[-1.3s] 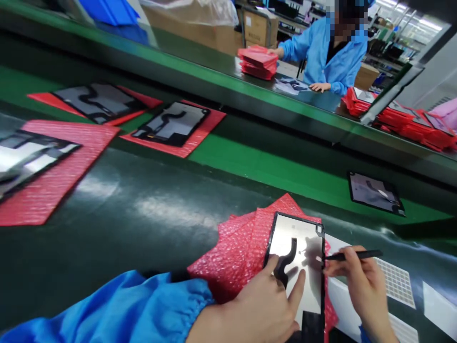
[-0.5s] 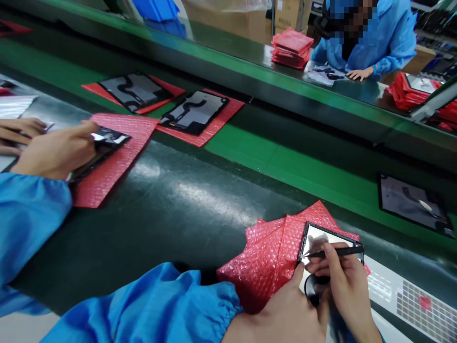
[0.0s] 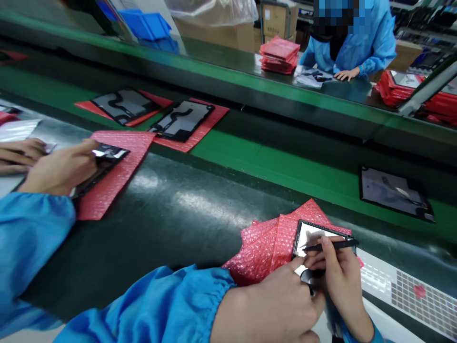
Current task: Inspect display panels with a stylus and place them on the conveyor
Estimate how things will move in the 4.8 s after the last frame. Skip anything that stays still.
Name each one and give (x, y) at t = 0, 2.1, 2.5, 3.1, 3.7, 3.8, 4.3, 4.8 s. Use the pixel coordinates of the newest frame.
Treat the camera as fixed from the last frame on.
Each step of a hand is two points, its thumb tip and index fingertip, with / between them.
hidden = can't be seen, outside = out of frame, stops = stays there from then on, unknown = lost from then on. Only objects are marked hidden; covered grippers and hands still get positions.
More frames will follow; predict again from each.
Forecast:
black stylus-like tweezers: (331, 246) (420, 305) (433, 305) (426, 284) (416, 281) (418, 282) stops
display panel with flex cable: (395, 193) (359, 180) (340, 200) (302, 280) (308, 293) (309, 294) (308, 287) (320, 290)
red bubble wrap sleeve: hidden (355, 331) (355, 331) (355, 331) (330, 311) (334, 316) (312, 294) (315, 289)
left hand: (319, 342)/(312, 302) (333, 166)/(326, 166) (324, 129)/(321, 140) (315, 216)/(298, 207) (318, 221)/(309, 200) (321, 221)/(311, 193) (292, 223)/(288, 203) (349, 320)/(343, 316)
right hand: (323, 238)/(318, 244) (425, 296)/(396, 290) (441, 299)/(414, 288) (422, 277)/(405, 272) (411, 272)/(398, 273) (412, 273)/(399, 274) (414, 273)/(402, 276) (419, 269)/(404, 274)

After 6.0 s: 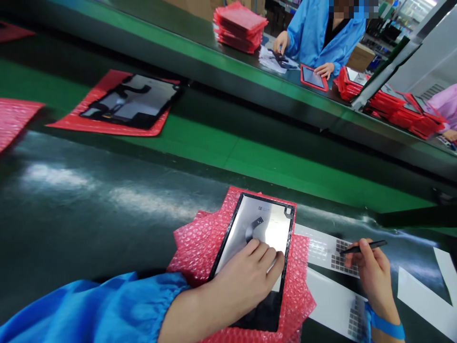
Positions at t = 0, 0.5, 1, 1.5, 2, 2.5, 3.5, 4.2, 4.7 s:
black stylus-like tweezers: (364, 247) (312, 234) (312, 233) (312, 233) (349, 242) (386, 321) (391, 311) (262, 215) (263, 215)
left hand: (268, 272)/(279, 254) (274, 275)/(283, 253) (274, 277)/(283, 251) (276, 277)/(286, 250) (275, 271)/(286, 247) (275, 267)/(286, 246) (275, 304)/(289, 280) (257, 304)/(261, 250) (259, 300)/(260, 255)
right hand: (362, 239)/(355, 247) (308, 227)/(304, 234) (307, 227)/(303, 235) (306, 228)/(302, 236) (346, 236)/(338, 240) (381, 312)/(371, 315) (389, 298)/(377, 307) (250, 206)/(256, 215) (251, 206)/(255, 215)

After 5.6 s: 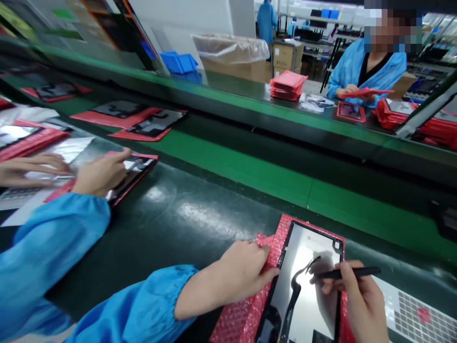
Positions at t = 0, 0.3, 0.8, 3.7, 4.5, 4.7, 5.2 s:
black stylus-like tweezers: (347, 273) (354, 290) outside (434, 314) (437, 315) (405, 308) (362, 287)
display panel with flex cable: (304, 286) (310, 289) (319, 192) (281, 179) stops
display panel with flex cable: (446, 216) (446, 216) (446, 216) (302, 315) (293, 313) (296, 316) (302, 311)
red bubble wrap sleeve: (301, 286) (307, 288) (314, 198) (278, 184) stops
red bubble wrap sleeve: hidden hidden (298, 283) (298, 283) (297, 315) (299, 316) (307, 319)
left hand: (276, 271)/(265, 270) (287, 272)/(281, 276) (315, 172)/(311, 173) (266, 334)/outside (268, 271)/(273, 251) (276, 271)/(283, 255) outside/(327, 310)
right hand: (338, 262)/(331, 270) (352, 281)/(339, 284) outside/(438, 323) (426, 304)/(417, 306) (434, 302)/(421, 308) (403, 297)/(391, 305) (356, 280)/(350, 285)

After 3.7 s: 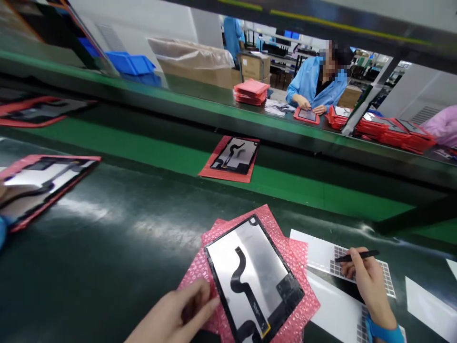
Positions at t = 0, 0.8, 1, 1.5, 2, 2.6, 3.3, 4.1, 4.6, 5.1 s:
black stylus-like tweezers: (356, 256) (356, 255) (331, 252) (303, 245) (300, 245) (301, 245) (301, 245) (407, 339) (395, 338) (399, 332)
display panel with flex cable: (253, 278) (246, 279) (245, 276) (250, 269) stops
red bubble wrap sleeve: (258, 276) (249, 280) (247, 277) (253, 276) stops
left hand: (218, 299)/(197, 321) (224, 250)/(231, 235) (229, 246)/(239, 233) (273, 297)/(278, 272) (273, 299)/(279, 270) (273, 299)/(281, 264) (272, 299)/(281, 263) (269, 283)/(278, 260) (262, 285)/(276, 265) (241, 285)/(259, 275)
right hand: (350, 249)/(349, 256) (353, 246)/(348, 254) (328, 244)/(324, 255) (297, 239)/(296, 248) (295, 238)/(294, 248) (294, 238)/(294, 248) (292, 239)/(292, 248) (396, 329)/(388, 334) (385, 325)/(379, 334) (392, 320)/(386, 331)

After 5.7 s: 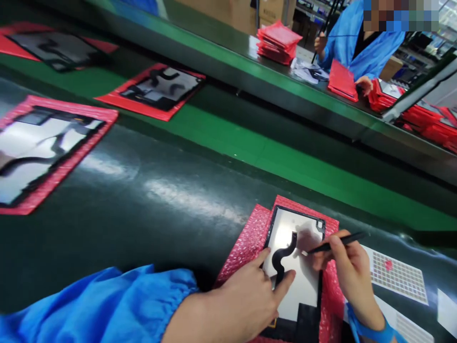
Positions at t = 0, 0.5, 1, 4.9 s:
black stylus-like tweezers: (335, 243) (297, 222) (296, 222) hidden
left hand: (275, 314)/(291, 271) (281, 303)/(293, 273) (281, 294)/(292, 259) unknown
right hand: (333, 234)/(328, 246) (289, 217)/(287, 226) (285, 219)/(284, 225) unknown

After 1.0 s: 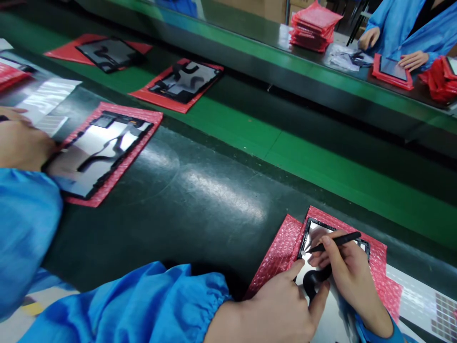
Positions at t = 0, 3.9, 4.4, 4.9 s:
black stylus-like tweezers: (334, 242) hidden outside (439, 311)
thin stack of red bubble wrap sleeves: (313, 281) hidden outside (311, 306)

